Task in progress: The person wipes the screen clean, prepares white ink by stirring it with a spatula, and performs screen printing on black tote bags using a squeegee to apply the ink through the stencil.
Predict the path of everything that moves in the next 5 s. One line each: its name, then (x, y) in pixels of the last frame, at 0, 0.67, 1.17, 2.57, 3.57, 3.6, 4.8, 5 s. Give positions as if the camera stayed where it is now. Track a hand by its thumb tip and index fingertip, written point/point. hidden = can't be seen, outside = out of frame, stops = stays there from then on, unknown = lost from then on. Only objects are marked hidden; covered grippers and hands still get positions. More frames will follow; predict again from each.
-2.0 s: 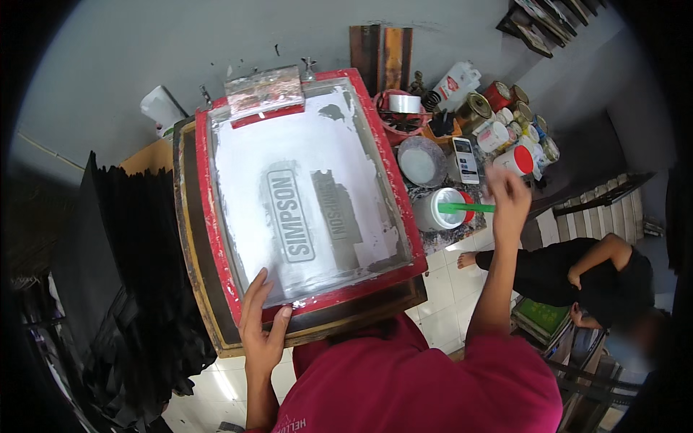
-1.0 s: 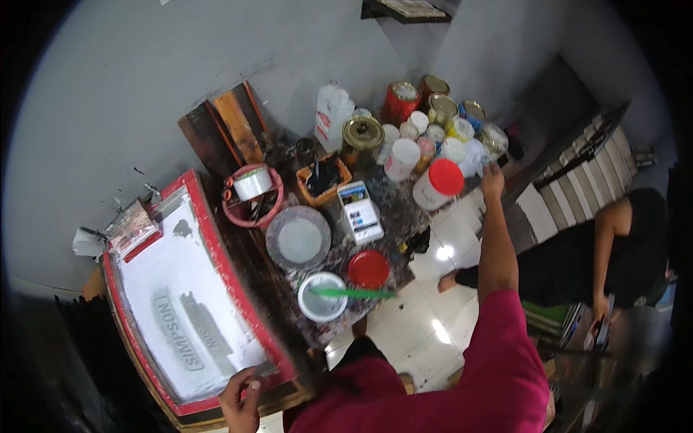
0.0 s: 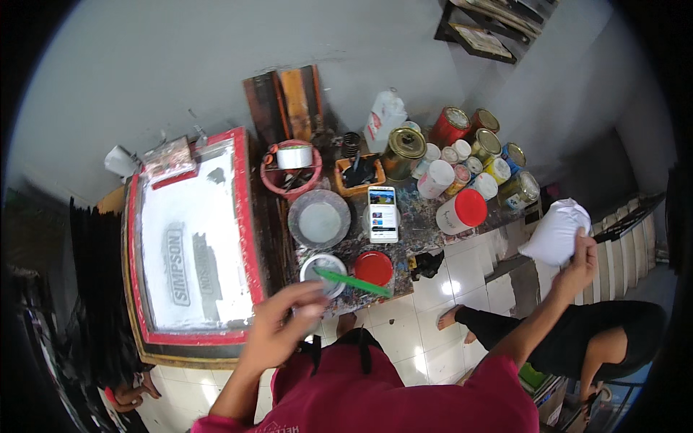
white plastic bag of ink: (556, 233) (143, 295) (127, 242) (136, 217) (139, 224) (141, 224) (153, 231) (151, 228)
left hand: (318, 313)/(321, 286) (191, 267)/(206, 245) (182, 234)/(212, 227) (168, 280)/(188, 274) (182, 196)/(201, 181) (185, 197)/(204, 182) (194, 190)/(207, 177) (200, 193)/(209, 178)
right hand: (581, 233)/(575, 239) (163, 277)/(178, 228) (187, 212)/(196, 194) (184, 190)/(195, 170) (181, 192)/(197, 176) (182, 192)/(197, 176) (193, 185)/(200, 179) (187, 185)/(196, 182)

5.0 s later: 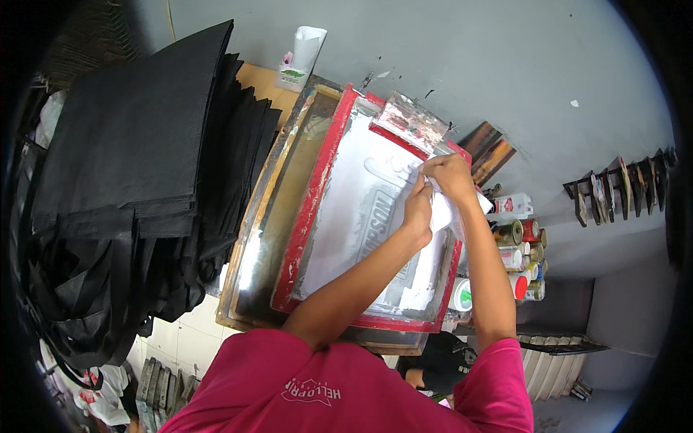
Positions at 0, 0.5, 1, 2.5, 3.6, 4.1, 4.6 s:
white plastic bag of ink: (441, 208) (438, 206) (455, 202) (443, 199) (486, 239) (552, 286) (489, 262)
left hand: (428, 184)/(427, 171) (426, 183)/(422, 171) (439, 183)/(436, 172) (433, 186)/(416, 170) (497, 250)/(488, 215) (476, 287)/(479, 267) (441, 305)/(435, 309)
right hand: (423, 167)/(424, 169) (421, 162)/(425, 163) (434, 161)/(439, 166) (420, 160)/(424, 162) (508, 223)/(510, 221) (578, 291)/(577, 289) (503, 264)/(505, 263)

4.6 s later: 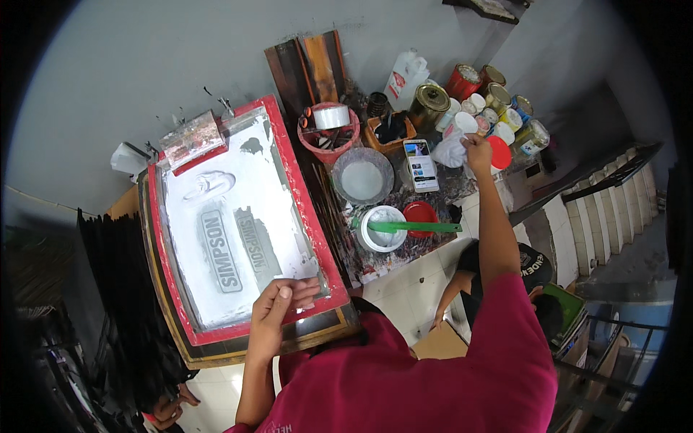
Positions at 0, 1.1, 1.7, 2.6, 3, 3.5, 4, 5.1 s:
white plastic bag of ink: (450, 148) (424, 152) stops
white ink tub: (382, 229) (396, 232) (203, 333) (153, 326) (151, 315) (153, 317) (156, 316) (176, 260)
green spatula: (415, 227) (440, 224) (214, 345) (149, 357) (158, 320) (160, 329) (173, 321) (251, 231)
left hand: (287, 285)/(303, 286) (330, 292)/(326, 270) (234, 352)/(170, 307) (165, 361)/(146, 295) (166, 348)/(136, 288) (179, 323)/(122, 306) (185, 315)/(126, 314) (203, 284)/(150, 257)
right hand: (461, 141)/(465, 136) (377, 258)/(403, 215) (215, 380)/(186, 354) (145, 386)/(127, 378) (166, 350)/(138, 348) (167, 354)/(141, 344) (163, 334)/(160, 326) (272, 244)/(262, 233)

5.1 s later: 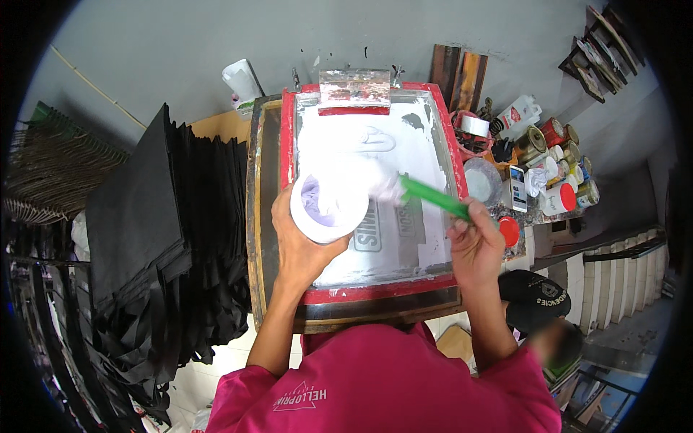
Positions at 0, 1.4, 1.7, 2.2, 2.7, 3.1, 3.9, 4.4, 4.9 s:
white ink tub: (329, 199) (311, 192) (349, 173) (342, 199) (324, 205) (321, 196) (310, 175) (261, 226) (276, 205)
green spatula: (430, 195) (410, 184) (469, 167) (416, 209) (391, 222) (373, 222) (444, 171) (366, 174) (363, 191)
left hand: (346, 234)/(291, 185) (335, 227)/(279, 175) (354, 203)/(320, 151) (357, 225)/(312, 164) (335, 222)/(291, 176) (334, 211)/(284, 177) (339, 205)/(277, 165) (304, 248)/(225, 223) (308, 231)/(241, 195)
right hand: (477, 209)/(466, 198) (418, 199)/(412, 188) (477, 175)/(474, 166) (431, 225)/(421, 214) (394, 231)/(387, 220) (394, 221)/(384, 213) (485, 197)/(476, 186) (368, 197)/(361, 181) (372, 210)/(364, 201)

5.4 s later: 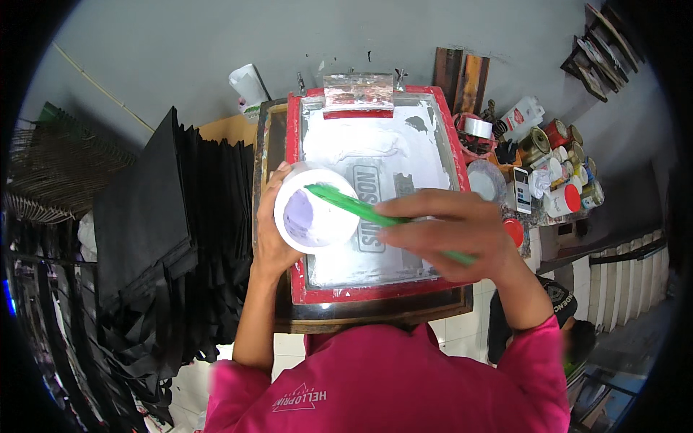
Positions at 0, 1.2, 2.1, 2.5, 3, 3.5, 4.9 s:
white ink tub: (316, 209) (319, 191) (258, 213) (262, 211) (306, 193) (340, 200) (323, 168)
green spatula: (386, 220) (388, 213) (365, 180) (342, 197) (410, 200) (456, 217) (412, 197)
left hand: (331, 231)/(285, 175) (329, 208)/(287, 161) (300, 237)/(226, 212) (299, 238)/(228, 208) (331, 227)/(276, 179) (352, 220)/(312, 168) (346, 194)/(288, 156)
right hand: (410, 243)/(396, 232) (417, 216)/(409, 208) (366, 212)/(357, 188) (357, 224)/(339, 213) (420, 219)/(410, 207) (470, 232)/(466, 220) (456, 215)/(447, 205)

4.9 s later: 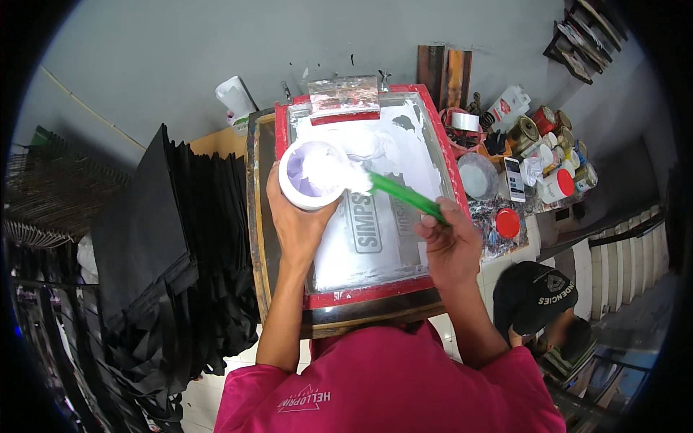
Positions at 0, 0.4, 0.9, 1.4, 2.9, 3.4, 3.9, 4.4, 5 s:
white ink tub: (314, 173) (262, 199) (279, 192) (467, 186) (492, 253) stops
green spatula: (404, 195) (370, 167) (402, 181) (489, 152) (507, 206) stops
left hand: (338, 197)/(279, 164) (300, 222)/(231, 199) (303, 216)/(252, 182) (467, 228)/(427, 164) (291, 381)/(306, 367) outside outside outside outside
right hand: (449, 209)/(438, 200) (376, 191)/(367, 178) (414, 188)/(408, 179) (507, 193)/(503, 164) (560, 169)/(549, 171) (289, 331)/(286, 323) (277, 417)/(272, 411) outside (254, 310)/(186, 264)

